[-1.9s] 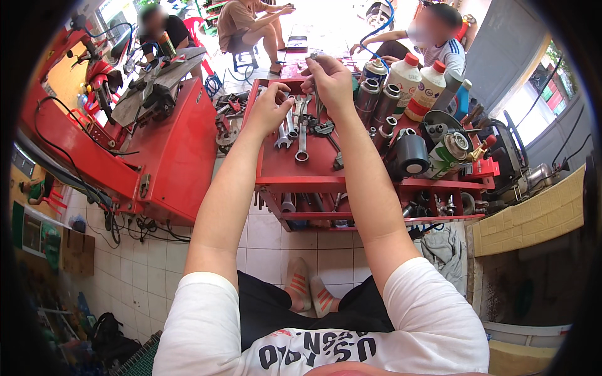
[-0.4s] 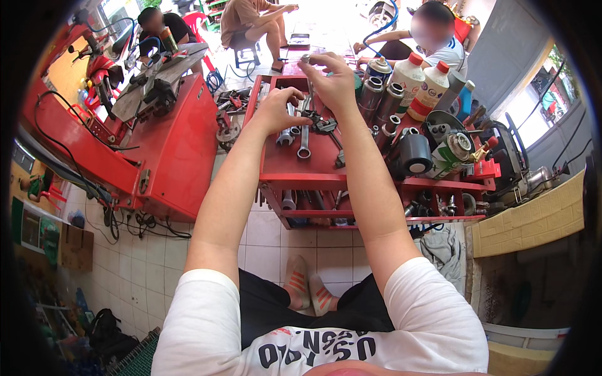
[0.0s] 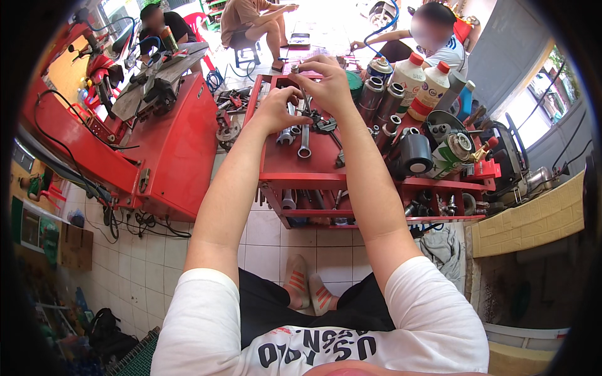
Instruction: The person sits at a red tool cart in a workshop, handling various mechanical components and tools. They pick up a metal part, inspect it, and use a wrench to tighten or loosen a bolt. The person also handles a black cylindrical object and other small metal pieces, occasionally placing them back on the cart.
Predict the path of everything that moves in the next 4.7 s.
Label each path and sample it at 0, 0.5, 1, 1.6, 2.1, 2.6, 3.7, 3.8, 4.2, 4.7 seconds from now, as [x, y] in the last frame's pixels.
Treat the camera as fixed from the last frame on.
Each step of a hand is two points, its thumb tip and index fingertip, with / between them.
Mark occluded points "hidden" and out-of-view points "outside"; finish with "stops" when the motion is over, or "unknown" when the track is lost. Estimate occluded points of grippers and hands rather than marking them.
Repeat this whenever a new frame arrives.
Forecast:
slim metal rod tool: [304, 92] [304, 94] [304, 94] [307, 94] [305, 93] [304, 92] [304, 93] [299, 92] [286, 95] [288, 90]
left hand: [307, 124]/[300, 99] [308, 123]/[298, 98] [309, 122]/[299, 96] [309, 121]/[300, 95] [308, 119]/[299, 95] [310, 119]/[299, 96] [295, 104]/[290, 86] [294, 104]/[289, 85] [293, 99]/[287, 81] [295, 96]/[287, 81]
right hand: [292, 78]/[299, 70] [292, 78]/[299, 70] [294, 77]/[300, 70] [299, 75]/[303, 70] [295, 72]/[304, 68] [294, 76]/[300, 71] [296, 78]/[300, 72] [293, 83]/[295, 76] [277, 94]/[276, 88] [282, 91]/[283, 82]

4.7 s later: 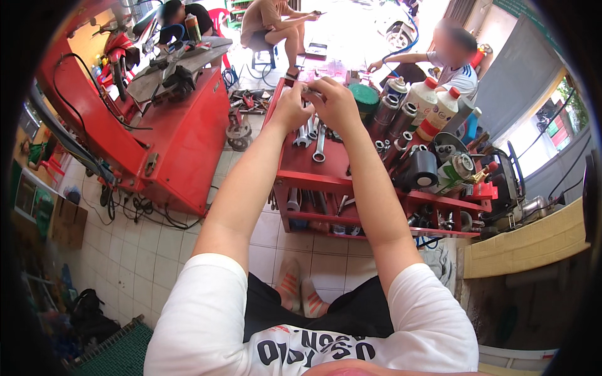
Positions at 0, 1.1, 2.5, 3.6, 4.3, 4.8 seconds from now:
slim metal rod tool: [311, 96] [338, 133] [339, 136] [337, 135] [335, 136] [350, 142]
left hand: [314, 103]/[307, 87] [307, 123]/[302, 101] [307, 126]/[302, 110] stops
right hand: [305, 96]/[308, 87] [333, 135]/[339, 131] [336, 132]/[340, 131] [337, 133]/[341, 134] [334, 135]/[337, 137] [344, 137]/[352, 138]

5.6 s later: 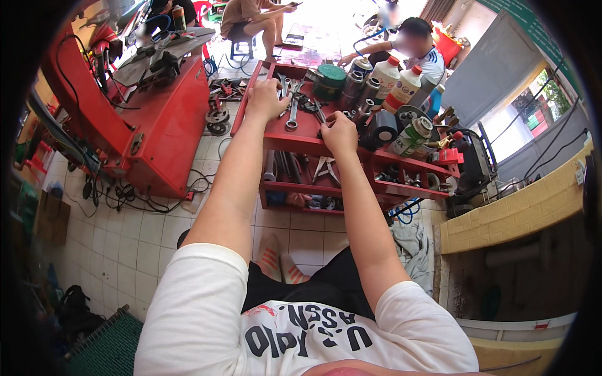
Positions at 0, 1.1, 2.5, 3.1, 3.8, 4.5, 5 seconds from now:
cylindrical metal puller with bolts: [309, 76] [309, 76] [303, 76] [335, 121] [266, 237] [282, 280] [295, 326]
left hand: [287, 98]/[278, 88] [290, 115]/[284, 80] [285, 124]/[278, 95] [290, 132]/[277, 100] [291, 245]/[282, 227] [308, 296]/[303, 280] [317, 329]/[317, 316]
right hand: [324, 124]/[330, 122] [309, 120]/[316, 93] [294, 88]/[298, 74] [357, 126]/[336, 126] [320, 216]/[309, 234] [308, 277]/[312, 277] [326, 326]/[329, 317]

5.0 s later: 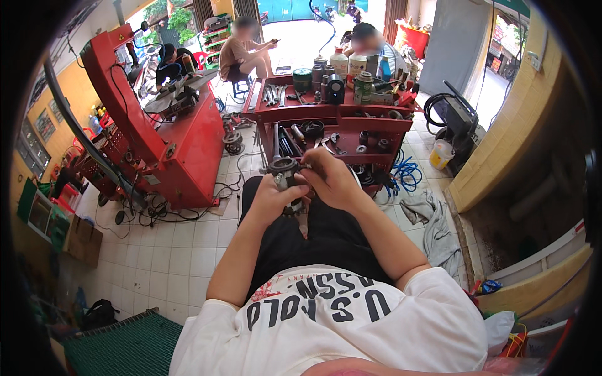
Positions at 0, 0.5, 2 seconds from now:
cylindrical metal puller with bolts: [286, 179] [291, 133] [273, 152]
left hand: [305, 186]/[305, 180] [309, 144]/[311, 143] [288, 155]/[293, 152]
right hand: [307, 169]/[307, 160] [314, 117]/[315, 117] [289, 123]/[294, 137]

